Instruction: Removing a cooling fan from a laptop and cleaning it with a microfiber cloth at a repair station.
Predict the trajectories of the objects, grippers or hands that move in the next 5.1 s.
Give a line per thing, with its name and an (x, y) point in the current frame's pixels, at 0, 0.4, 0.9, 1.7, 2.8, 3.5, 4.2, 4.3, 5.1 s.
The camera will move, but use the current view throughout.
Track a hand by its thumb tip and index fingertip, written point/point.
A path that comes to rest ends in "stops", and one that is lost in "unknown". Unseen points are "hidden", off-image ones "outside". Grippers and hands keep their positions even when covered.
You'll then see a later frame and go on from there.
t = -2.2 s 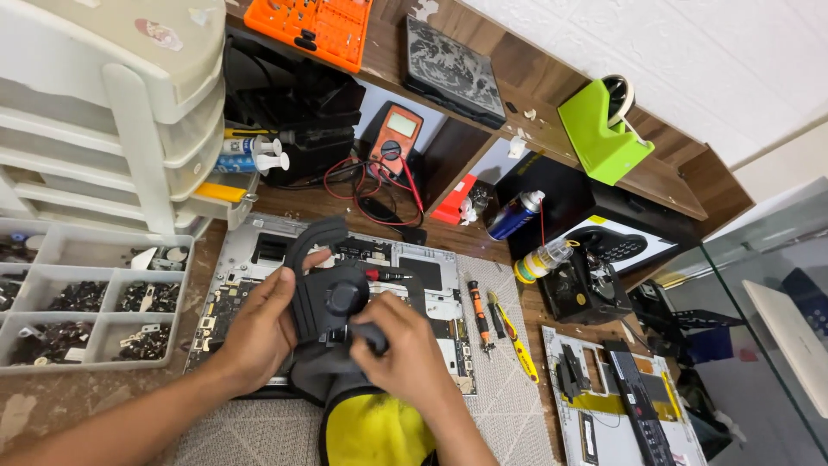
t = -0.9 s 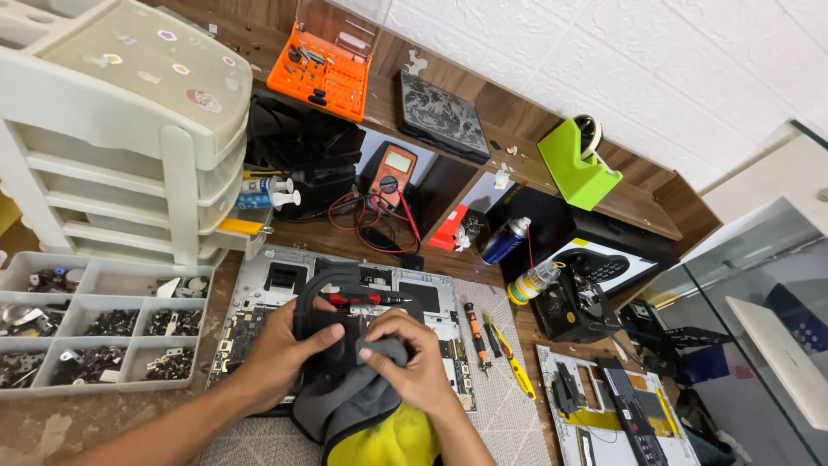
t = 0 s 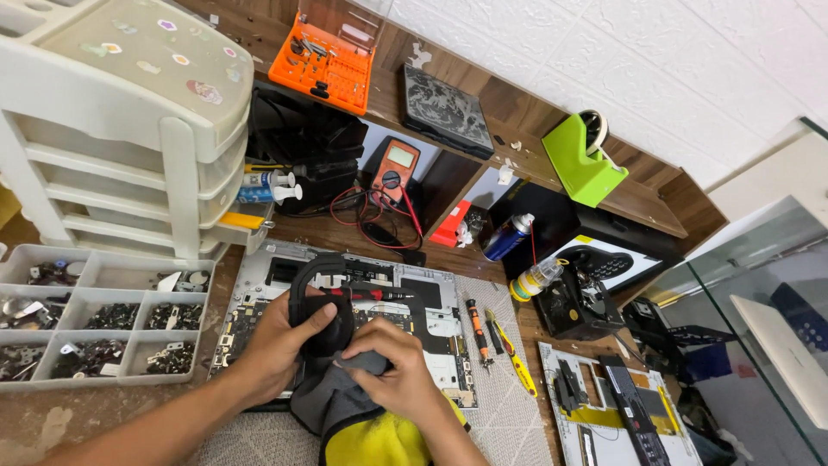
black laptop cooling fan with heat pipe: (323, 318) (325, 318) (328, 315) (331, 312) (332, 313) (334, 316) (336, 333) (336, 333) (338, 344)
left hand: (334, 310)/(328, 302) (335, 310)/(330, 303) (329, 304)/(325, 301) (323, 300)/(332, 296) (324, 300)/(335, 296) (328, 304)/(339, 299) (338, 323)/(332, 313) (339, 324)/(335, 315) (342, 338)/(340, 327)
right hand: (342, 359)/(343, 353) (337, 364)/(335, 362) (342, 354)/(354, 350) (331, 355)/(346, 351) (343, 354)/(359, 349) (357, 347)/(374, 347) (376, 333)/(390, 334) (376, 332)/(393, 333) (378, 331)/(392, 327)

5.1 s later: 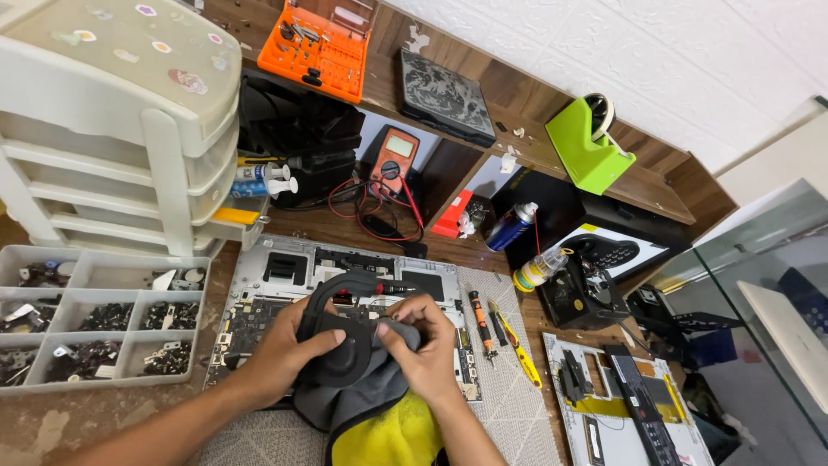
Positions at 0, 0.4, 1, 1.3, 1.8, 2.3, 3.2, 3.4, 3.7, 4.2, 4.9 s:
black laptop cooling fan with heat pipe: (339, 342) (337, 346) (335, 349) (336, 354) (337, 356) (339, 361) (342, 368) (343, 367) (345, 368) (347, 344) (365, 322)
grey and yellow microfiber cloth: (370, 410) (369, 412) (369, 411) (371, 414) (370, 415) (369, 418) (375, 421) (375, 420) (380, 419) (389, 415) (386, 412)
left hand: (343, 335)/(341, 323) (344, 337)/(338, 331) (344, 342)/(340, 334) (347, 349)/(346, 338) (351, 352)/(349, 341) (355, 358)/(348, 348) (364, 382)/(368, 355) (364, 379)/(373, 346) (366, 383)/(361, 360) (350, 334)/(344, 323) (354, 338)/(361, 299)
right hand: (380, 328)/(394, 323) (378, 349)/(396, 340) (370, 352)/(389, 344) (369, 357)/(388, 348) (371, 361)/(389, 351) (374, 355)/(389, 348) (355, 351)/(366, 344) (355, 349)/(362, 343) (362, 354)/(374, 351) (410, 338)/(373, 327) (385, 316)/(390, 319)

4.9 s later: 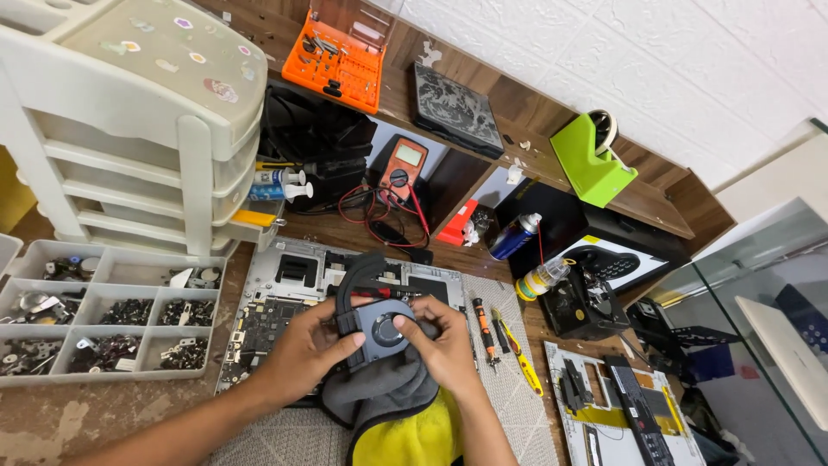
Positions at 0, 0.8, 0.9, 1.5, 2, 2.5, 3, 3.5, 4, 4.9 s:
left hand: (364, 339)/(371, 302) (365, 348)/(362, 319) (365, 348)/(361, 326) (360, 338)/(362, 323) (359, 339)/(355, 322) (359, 339)/(356, 321) (357, 341)/(352, 317) (356, 339)/(354, 321) (356, 337)/(358, 323) (353, 327)/(359, 331)

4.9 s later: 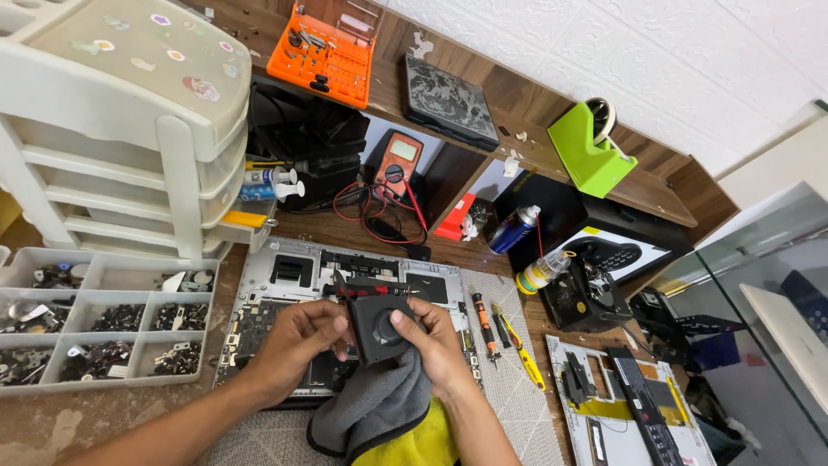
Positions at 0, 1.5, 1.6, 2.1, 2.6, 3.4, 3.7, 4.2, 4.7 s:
black laptop cooling fan with heat pipe: (379, 325) (373, 322) (371, 321) (366, 312) (358, 300) (353, 297) (357, 300) (371, 313) (366, 310)
grey and yellow microfiber cloth: (384, 416) (383, 413) (383, 412) (387, 407) (374, 407) (371, 411) (381, 405) (367, 410) (374, 403)
left hand: (348, 324)/(355, 328) (352, 338)/(358, 316) (360, 342)/(360, 314) (357, 333)/(354, 310) (353, 328)/(347, 301) (352, 327)/(345, 299) (355, 328)/(348, 303) (369, 358)/(364, 331) (362, 347)/(362, 316)
right hand: (391, 316)/(381, 311) (387, 314)/(384, 314) (385, 316)/(383, 316) (410, 325)/(410, 308) (372, 337)/(382, 333) (370, 351)/(376, 347) (397, 321)/(404, 325) (355, 347)/(369, 342) (383, 318)/(397, 320)

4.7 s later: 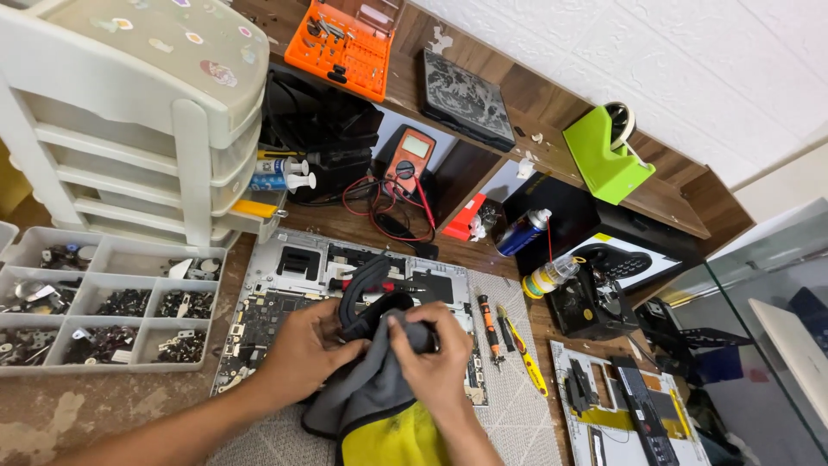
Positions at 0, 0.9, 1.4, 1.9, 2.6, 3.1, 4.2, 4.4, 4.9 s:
black laptop cooling fan with heat pipe: (374, 309) (369, 304) (377, 314) (374, 305) (369, 306) (372, 301) (301, 328) (310, 329) (326, 336)
grey and yellow microfiber cloth: (379, 405) (386, 404) (383, 408) (384, 407) (390, 402) (402, 390) (394, 398) (388, 405) (379, 409)
left hand: (368, 347)/(369, 315) (365, 340)/(362, 303) (373, 354)/(373, 330) (365, 336)/(364, 317) (354, 321)/(354, 309) (343, 306)/(349, 299) (306, 274)/(364, 305) (318, 284)/(372, 295) (339, 294)/(379, 299)
right hand: (392, 319)/(406, 321) (402, 316)/(410, 319) (377, 338)/(390, 338) (381, 336)/(389, 337) (396, 321)/(402, 323) (430, 306)/(437, 305) (409, 335)/(410, 325) (392, 343)/(392, 333) (365, 356)/(378, 327)

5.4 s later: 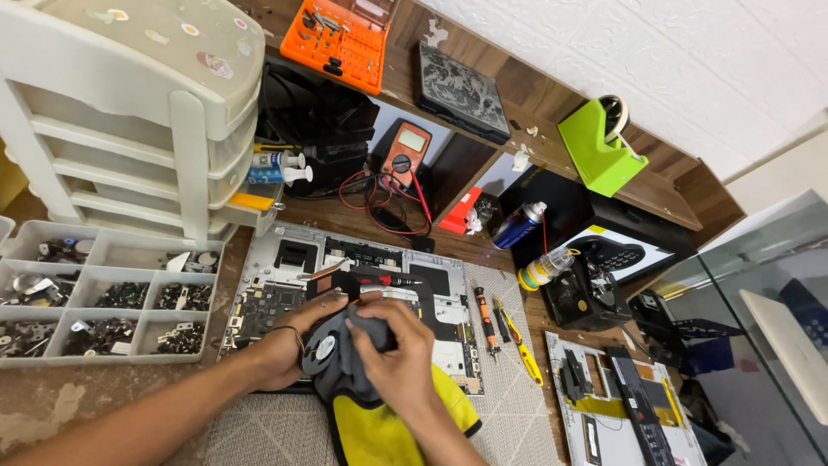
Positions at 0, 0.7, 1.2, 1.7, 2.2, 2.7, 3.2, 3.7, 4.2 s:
grey and yellow microfiber cloth: (378, 404) (369, 407) (355, 414) (355, 420) (363, 417) stops
left hand: (347, 295)/(363, 322) (344, 293)/(365, 313) (341, 292)/(368, 304) (347, 295)/(378, 299) (336, 285)/(374, 288) (343, 296)/(352, 291) (342, 293)/(372, 295) (349, 301)/(368, 304) (348, 299)/(368, 313)
right hand: (352, 326)/(356, 312) (347, 328)/(339, 310) (325, 347)/(315, 333) (320, 350)/(312, 337) (345, 344)/(338, 330) (348, 333)/(346, 321) (354, 339)/(344, 326) (359, 323)/(356, 310) (359, 333)/(356, 322)

